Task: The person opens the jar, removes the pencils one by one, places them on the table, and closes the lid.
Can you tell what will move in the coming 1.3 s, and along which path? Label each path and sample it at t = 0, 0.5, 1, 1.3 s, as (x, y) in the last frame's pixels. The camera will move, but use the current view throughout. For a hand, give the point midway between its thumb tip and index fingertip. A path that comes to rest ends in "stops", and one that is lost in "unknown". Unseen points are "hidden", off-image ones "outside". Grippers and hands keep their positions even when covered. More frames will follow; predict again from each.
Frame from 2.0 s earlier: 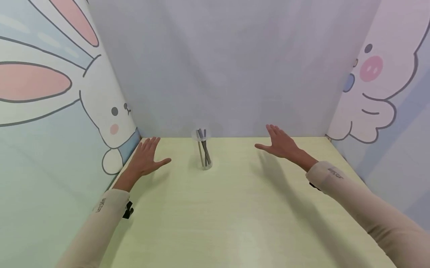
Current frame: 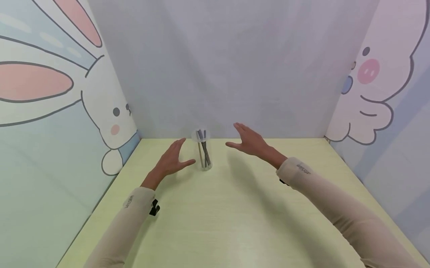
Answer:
left hand: (188, 151) (191, 151) (196, 148) (198, 148)
right hand: (232, 135) (222, 134) (212, 136) (207, 137)

